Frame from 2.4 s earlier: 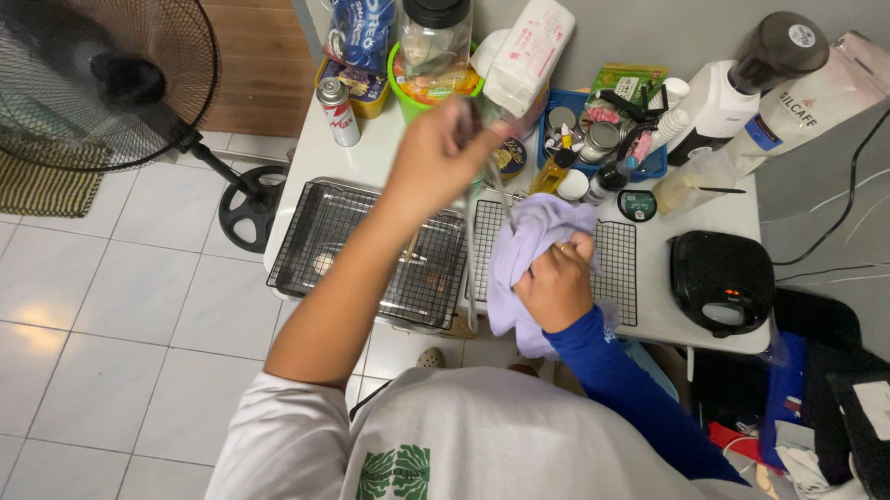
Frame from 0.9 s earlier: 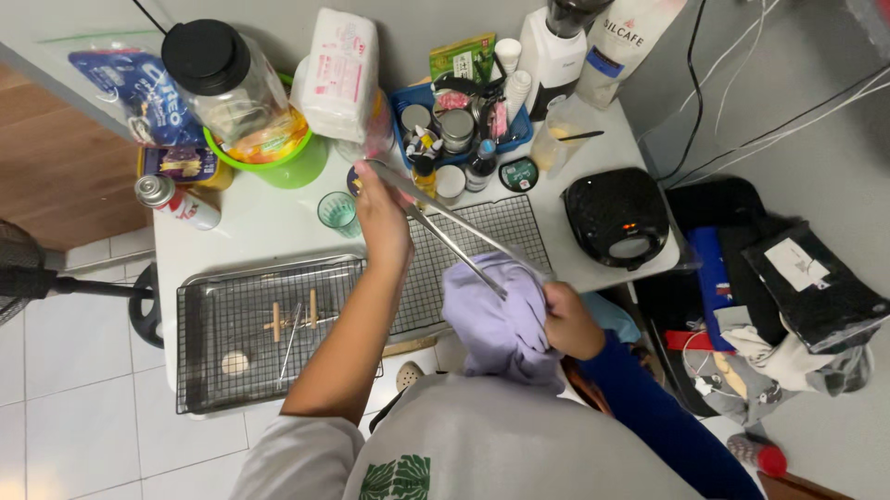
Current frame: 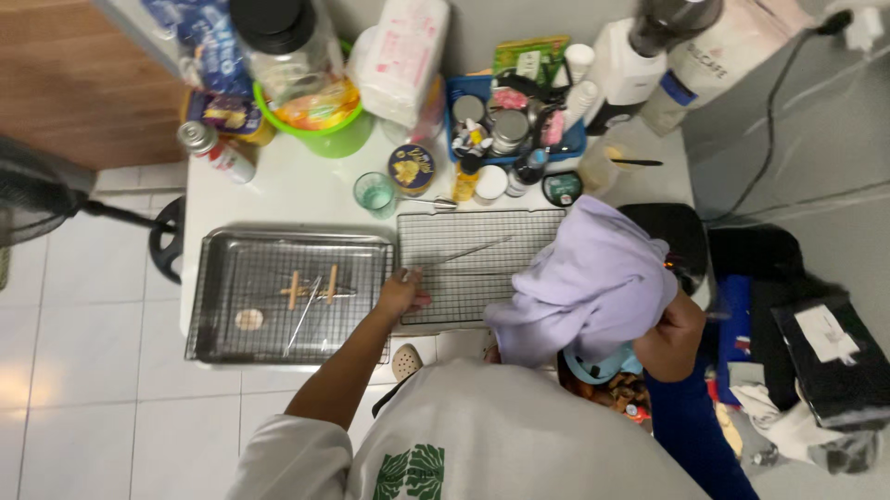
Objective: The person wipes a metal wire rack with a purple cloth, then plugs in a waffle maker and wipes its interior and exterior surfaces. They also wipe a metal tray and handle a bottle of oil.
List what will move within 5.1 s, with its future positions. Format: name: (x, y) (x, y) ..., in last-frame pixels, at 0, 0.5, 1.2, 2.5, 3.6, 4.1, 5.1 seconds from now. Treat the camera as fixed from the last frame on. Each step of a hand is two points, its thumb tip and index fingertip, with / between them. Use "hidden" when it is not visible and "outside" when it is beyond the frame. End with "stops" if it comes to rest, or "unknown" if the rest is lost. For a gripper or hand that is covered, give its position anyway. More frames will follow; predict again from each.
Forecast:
purple cloth: (584, 285) (493, 297) (467, 311) (596, 251) (575, 304) (620, 323) (521, 342)
wooden-handled metal tool: (293, 290) (299, 286) (284, 285) (624, 312) (477, 158) (470, 228) (463, 246)
left hand: (417, 271)/(409, 274) (304, 291)/(291, 291) (328, 282)/(320, 270) (552, 287)/(558, 270) (429, 169)/(433, 167) (464, 243)/(457, 240) (330, 313)/(317, 312)
right hand: (633, 301)/(637, 282) (539, 297)/(532, 259) (487, 328)/(489, 288) (583, 289)/(604, 245) (604, 287)/(581, 268) (668, 304)/(639, 280) (575, 306)/(543, 287)

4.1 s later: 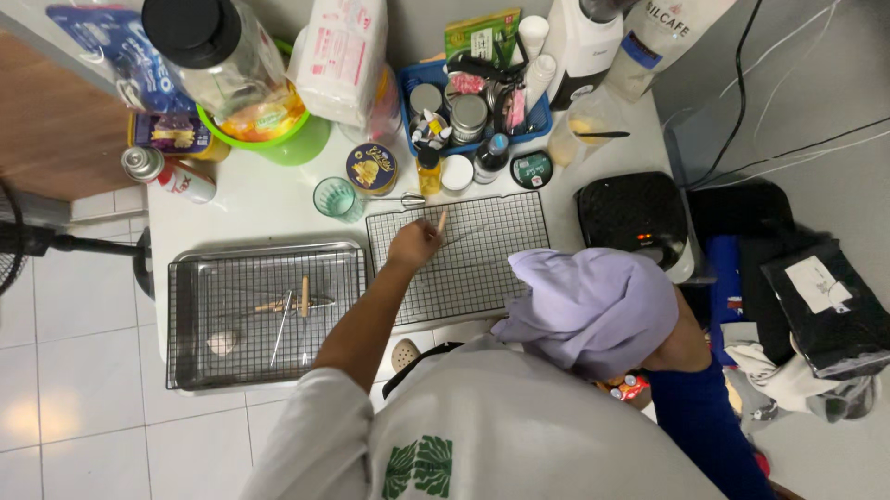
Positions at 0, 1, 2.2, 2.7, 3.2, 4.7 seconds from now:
purple cloth: (595, 308) (496, 338) (434, 347) (462, 324) (486, 304) (536, 274)
wooden-handled metal tool: (439, 225) (415, 225) stops
wooden-handled metal tool: (305, 297) (309, 301) (379, 288) (392, 217) (431, 188) (441, 227)
left hand: (441, 238)/(434, 235) (313, 322)/(301, 322) (404, 276)/(409, 276) (404, 191)/(408, 202) (424, 168)/(445, 175) (434, 237)/(428, 221)
right hand: (641, 285)/(611, 263) (545, 298)/(513, 280) (463, 321)/(448, 310) (494, 291)/(466, 283) (510, 271)/(472, 269) (576, 292)/(583, 275)

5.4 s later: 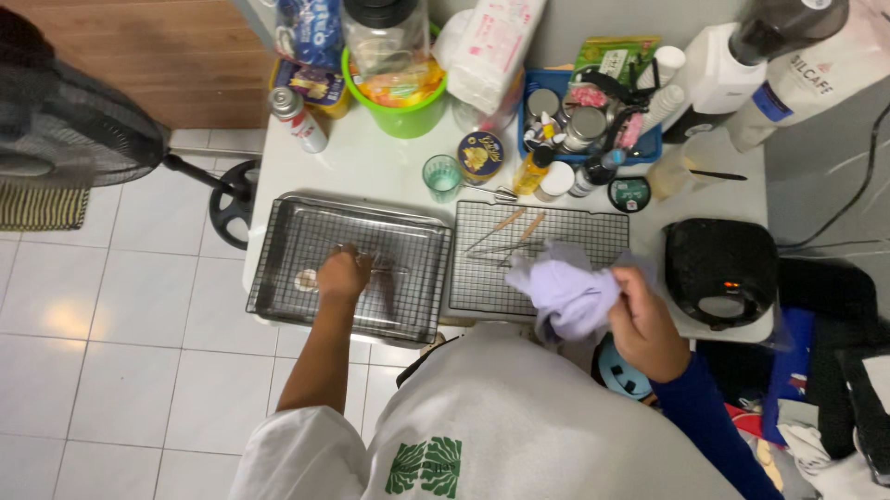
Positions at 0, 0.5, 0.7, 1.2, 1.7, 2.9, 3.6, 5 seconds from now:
purple cloth: (567, 294) (541, 320) (540, 319) (576, 312) (657, 347) (467, 350) (448, 349) (435, 339)
large black wire rack: (350, 269) (350, 269) (350, 269) (350, 269) (350, 269) (350, 270) (341, 261) (498, 287)
small metal tweezers: (386, 273) (374, 275) (393, 272) (458, 240) (502, 218) (477, 214) (477, 214) hidden
left hand: (370, 255)/(356, 254) (379, 276)/(374, 257) (409, 280)/(404, 275) (563, 328)/(557, 319) (487, 225)/(483, 224) (263, 277)/(257, 277) (257, 255)/(264, 271) (347, 300)/(375, 250)
right hand: (612, 299)/(605, 277) (594, 286)/(585, 272) (605, 285)/(600, 274) (602, 304)/(604, 276) (740, 329)/(740, 308) (451, 317)/(453, 304) (450, 308)/(449, 306) (478, 312)/(470, 280)

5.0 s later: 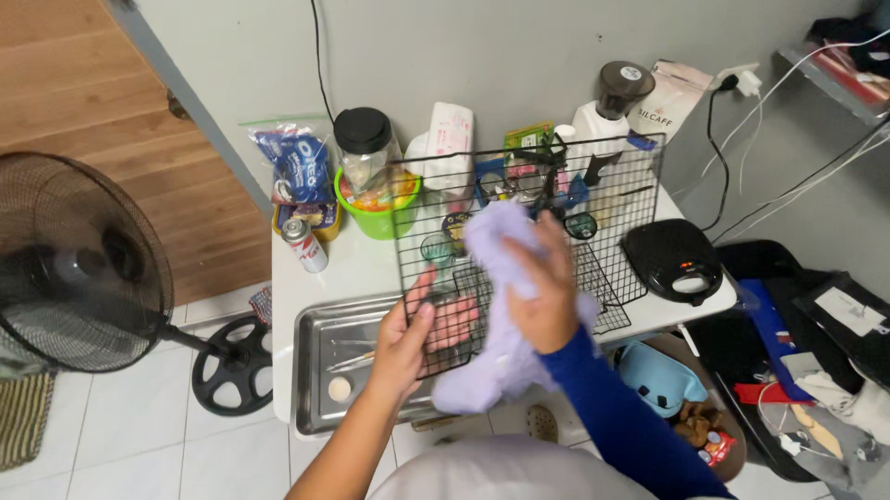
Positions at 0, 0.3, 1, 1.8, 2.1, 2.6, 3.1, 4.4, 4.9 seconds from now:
purple cloth: (501, 306) (469, 285) (495, 305) (663, 378) outside outside outside outside (699, 428)
large black wire rack: (528, 250) (505, 250) (500, 218) (692, 243) (796, 271) outside outside (857, 422) (838, 387)
left hand: (426, 312)/(432, 279) (419, 322)/(425, 292) (406, 277)/(409, 243) (554, 297)/(570, 262) (622, 314)/(641, 279) (792, 386)/(816, 343) (813, 409)/(836, 363) (626, 357)/(654, 343) (568, 320)/(648, 344)
right hand: (520, 280)/(512, 245) (470, 313)/(483, 273) (457, 329)/(450, 300) (690, 367)/(731, 346) outside outside outside outside (681, 443)/(681, 412)

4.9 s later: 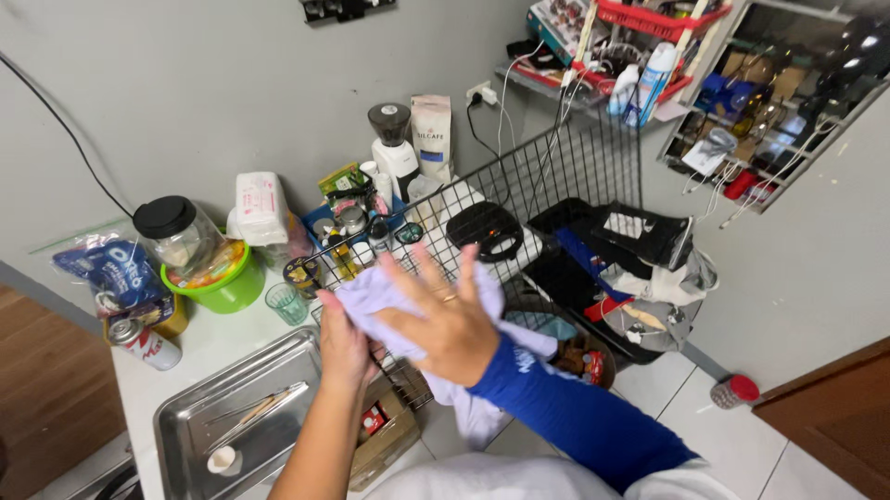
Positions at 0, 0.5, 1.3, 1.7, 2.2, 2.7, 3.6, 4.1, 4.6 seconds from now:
purple cloth: (417, 317) (430, 314) (487, 324) (424, 330) (359, 355) (437, 269) (476, 298) (457, 326) (463, 313)
large black wire rack: (473, 250) (464, 269) (415, 296) (394, 284) (410, 272) (403, 295) (413, 267) (397, 198) (210, 209)
left hand: (316, 291)/(372, 281) (321, 299)/(379, 292) (292, 325)/(353, 305) (263, 339)/(329, 310) (270, 338)/(329, 322) (290, 344)/(347, 317) (423, 388)/(434, 330) (266, 317)/(296, 272) (88, 364)/(120, 297)
right hand: (418, 335)/(394, 310) (419, 321)/(406, 295) (460, 273)/(447, 256) (415, 312)/(405, 297) (350, 372)/(339, 342) (418, 274)/(438, 218) (496, 249)/(467, 236) (485, 251)/(455, 254) (480, 248)/(453, 254)

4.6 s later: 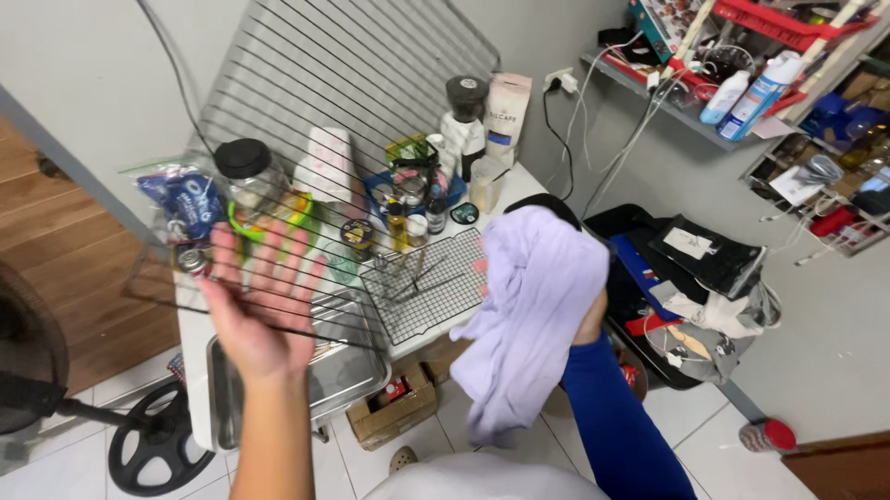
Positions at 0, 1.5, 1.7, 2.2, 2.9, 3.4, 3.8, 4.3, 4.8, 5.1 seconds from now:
purple cloth: (531, 312) (467, 326) (524, 317) (518, 312) (503, 316) (501, 341) (486, 365) (490, 323) (442, 334) (467, 374)
large black wire rack: (320, 160) (446, 246) (432, 261) (433, 229) (486, 274) (486, 263) (457, 263) (497, 287) (510, 264) (468, 252)
left hand: (197, 281)/(228, 227) (328, 287)/(379, 267) (315, 293)/(369, 271) (308, 284)/(362, 260) (375, 302)/(413, 278) (367, 308)/(404, 281) (353, 299)/(389, 273) (385, 274)/(434, 258) (388, 277)/(416, 270) (335, 264)/(379, 249)
right hand: (565, 250)/(533, 250) (436, 300)/(419, 289) (543, 215)/(544, 206) (521, 256)/(515, 246) (509, 247)/(505, 229) (511, 304)/(510, 287) (503, 311)/(504, 289) (443, 319)/(446, 309) (418, 315)/(408, 292) (482, 339)/(482, 332)

